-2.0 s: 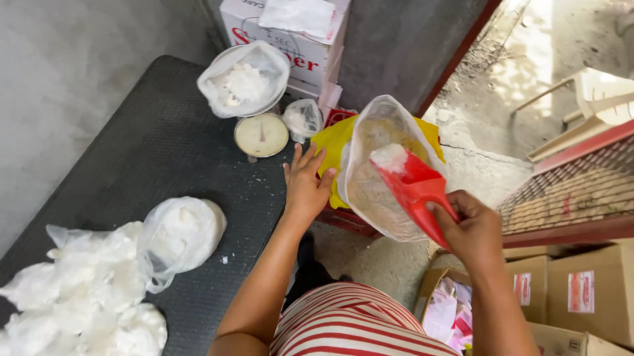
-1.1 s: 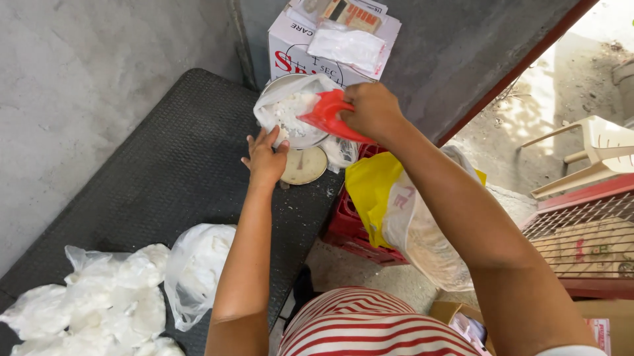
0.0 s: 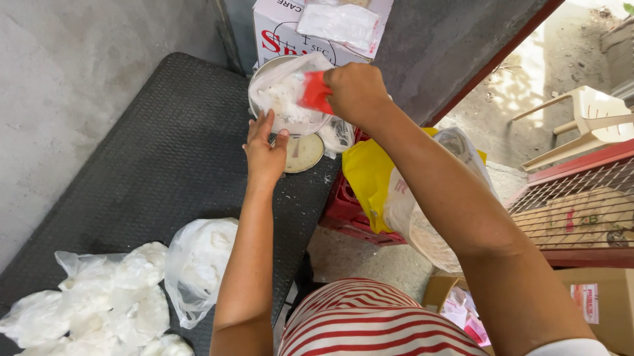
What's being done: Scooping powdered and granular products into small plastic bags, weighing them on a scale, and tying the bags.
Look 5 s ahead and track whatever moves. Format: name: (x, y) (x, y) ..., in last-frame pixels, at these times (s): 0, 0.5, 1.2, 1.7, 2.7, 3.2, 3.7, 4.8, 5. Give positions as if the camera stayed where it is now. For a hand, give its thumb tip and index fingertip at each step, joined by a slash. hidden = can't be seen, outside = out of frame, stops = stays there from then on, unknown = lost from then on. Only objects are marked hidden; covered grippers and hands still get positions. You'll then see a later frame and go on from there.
red plastic scoop: (315, 92) (436, 144) (490, 246) (454, 206) (527, 236) (585, 251) (339, 96) (533, 232) (502, 247)
small clear plastic bag: (285, 97) (294, 90) (294, 90) (294, 90) (294, 90) (294, 90) (291, 92) (315, 101) (315, 101)
yellow and white sack: (411, 198) (411, 198) (426, 181) (431, 190) (427, 184) (419, 193) (419, 193) (443, 197) (452, 188)
left hand: (286, 133)/(273, 111) (344, 162)/(329, 131) (411, 202)/(389, 173) (409, 207)/(399, 187) (424, 203)/(414, 176) (376, 179)/(364, 153) (300, 137)/(281, 113) (426, 199)/(413, 170) (431, 210)/(420, 179)
right hand: (328, 99)/(333, 91) (421, 138)/(431, 141) (457, 241)/(464, 237) (427, 215)/(433, 211) (481, 240)/(486, 236) (505, 216)/(512, 210) (345, 104)/(355, 95) (510, 223)/(511, 226) (485, 231)/(488, 233)

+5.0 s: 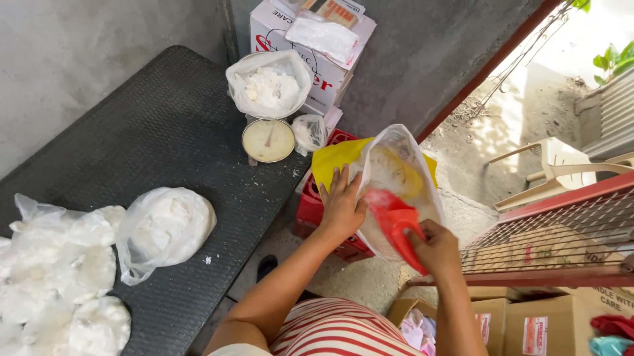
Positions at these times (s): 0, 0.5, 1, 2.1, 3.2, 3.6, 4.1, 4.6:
red plastic scoop: (394, 220) (357, 203) stops
small clear plastic bag: (269, 85) (269, 85) (262, 85) (205, 169) (155, 265) (147, 301) (122, 222) (158, 179)
yellow and white sack: (388, 188) (364, 155) stops
left hand: (365, 203)/(359, 173) (295, 182)/(281, 158) (262, 118)/(245, 91) (154, 189)/(140, 151) (162, 262)/(120, 247) (202, 260)/(156, 256) (96, 264)/(86, 262) (137, 200)/(128, 197)
right hand: (411, 230)/(415, 233) (390, 193)/(393, 181) (288, 106)/(291, 83) (275, 96)/(244, 91) (164, 262)/(155, 262) (138, 311)/(126, 313) (171, 158)/(164, 160) (154, 218)/(149, 230)

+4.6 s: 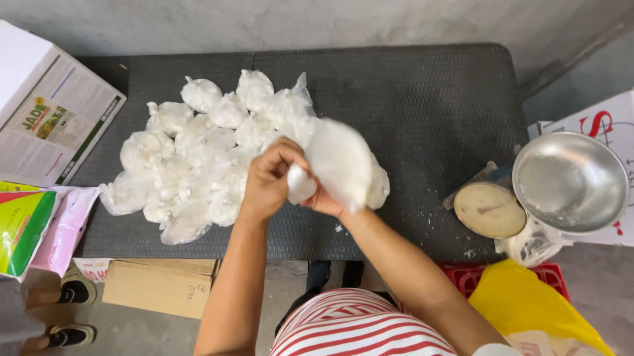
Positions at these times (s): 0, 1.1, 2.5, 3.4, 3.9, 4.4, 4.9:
small clear plastic bag: (335, 163) (297, 214) (290, 230) (332, 168) (341, 135) (314, 106) (304, 94)
large translucent plastic bag: (374, 185) (374, 185) (374, 185) (374, 185) (374, 185) (374, 185) (337, 162)
left hand: (306, 172)/(303, 168) (288, 229)/(290, 221) (291, 227)/(294, 229) (320, 169)/(320, 160) (331, 122)/(331, 118) (310, 104)/(311, 98) (328, 186)/(330, 185)
right hand: (310, 175)/(301, 178) (291, 231)/(290, 227) (296, 231)/(298, 226) (343, 160)/(346, 158) (343, 111)/(345, 111) (328, 102)/(328, 100) (334, 199)/(331, 191)

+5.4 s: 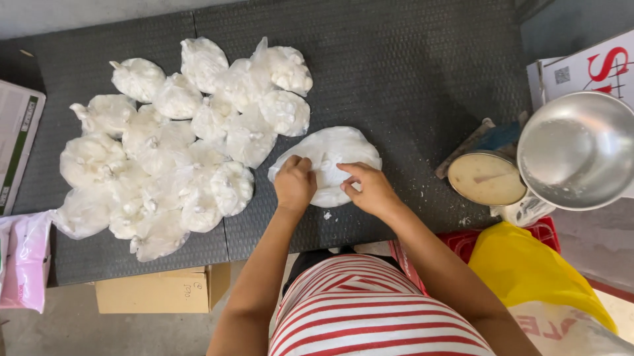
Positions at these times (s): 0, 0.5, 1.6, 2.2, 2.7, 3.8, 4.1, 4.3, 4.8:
small clear plastic bag: (330, 176) (336, 174) (409, 293) outside outside outside outside outside (585, 265)
large translucent plastic bag: (332, 158) (307, 155) stops
left hand: (313, 172)/(309, 166) (315, 172)/(320, 171) (376, 312)/(405, 311) outside/(510, 353) (473, 348)/(486, 340) outside outside/(499, 354) (513, 350)/(521, 347) (543, 284)/(572, 258)
right hand: (344, 185)/(339, 165) (370, 163)/(357, 152) (407, 351)/(423, 333) outside outside outside outside outside outside

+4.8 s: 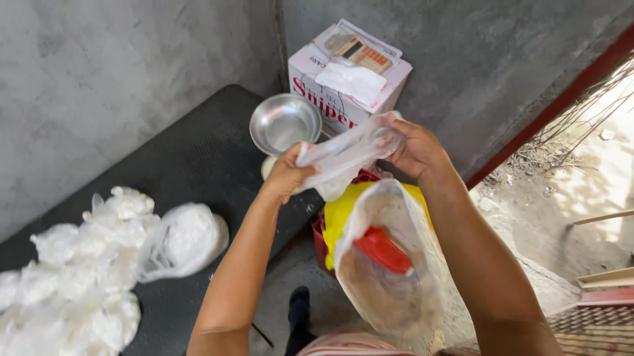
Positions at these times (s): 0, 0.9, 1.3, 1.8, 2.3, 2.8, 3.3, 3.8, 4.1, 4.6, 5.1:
red plastic scoop: (382, 250) hidden hidden hidden hidden (373, 247) (356, 236) (382, 268) (375, 262) stops
small clear plastic bag: (345, 155) (297, 115) (295, 118) (294, 118) (291, 113) (294, 128) stops
yellow and white sack: (384, 252) (384, 252) (384, 252) (384, 252) (384, 252) (384, 252) (390, 233) (408, 233) (393, 238) (394, 243) (395, 248)
left hand: (320, 169)/(319, 148) (275, 124)/(265, 88) (272, 120)/(271, 87) (280, 133)/(280, 122) (282, 134)/(282, 108) (336, 214)/(326, 178) (350, 199)/(349, 189) (406, 212)/(411, 201) (356, 220)/(358, 205) (361, 228)/(365, 213) (362, 225)/(366, 210)
right hand: (393, 117)/(384, 122) (312, 134)/(322, 89) (302, 133)/(301, 106) (295, 142)/(293, 116) (294, 140)/(293, 120) (368, 246)/(374, 243) (370, 262)/(380, 258) (408, 275)/(418, 267) (390, 281)/(402, 278) (387, 264)/(393, 265) (384, 258)/(393, 259)

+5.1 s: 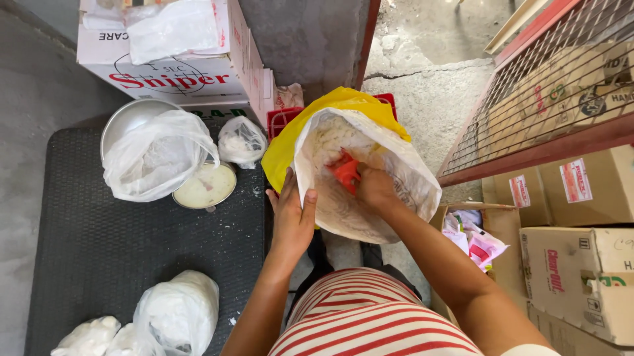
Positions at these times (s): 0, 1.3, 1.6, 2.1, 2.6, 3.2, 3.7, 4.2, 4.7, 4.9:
red plastic scoop: (346, 170) (364, 185) (366, 190) (206, 164) (149, 132) (140, 117) (221, 133) (387, 203) (348, 182) (343, 173)
small clear plastic bag: (158, 155) (158, 155) (158, 155) (151, 147) (154, 149) (152, 141) (144, 136) stops
yellow and white sack: (355, 166) (339, 165) (343, 173) (343, 173) (343, 173) (343, 173) (343, 173) (334, 153) (345, 157) (347, 160)
left hand: (312, 191)/(303, 169) (311, 193)/(298, 174) (249, 202)/(229, 185) (146, 180)/(132, 165) (133, 175)/(111, 138) (131, 179)/(108, 135) (155, 181)/(95, 153) (292, 185)/(260, 159) (310, 187)/(289, 167) (310, 190)/(290, 170)
right hand: (353, 180)/(360, 174) (390, 201)/(395, 188) (409, 198)/(416, 189) (225, 157)/(233, 142) (152, 117)/(150, 112) (161, 119)/(153, 108) (247, 140)/(257, 132) (412, 213)/(416, 214) (358, 190)/(365, 182) (352, 183)/(358, 175)

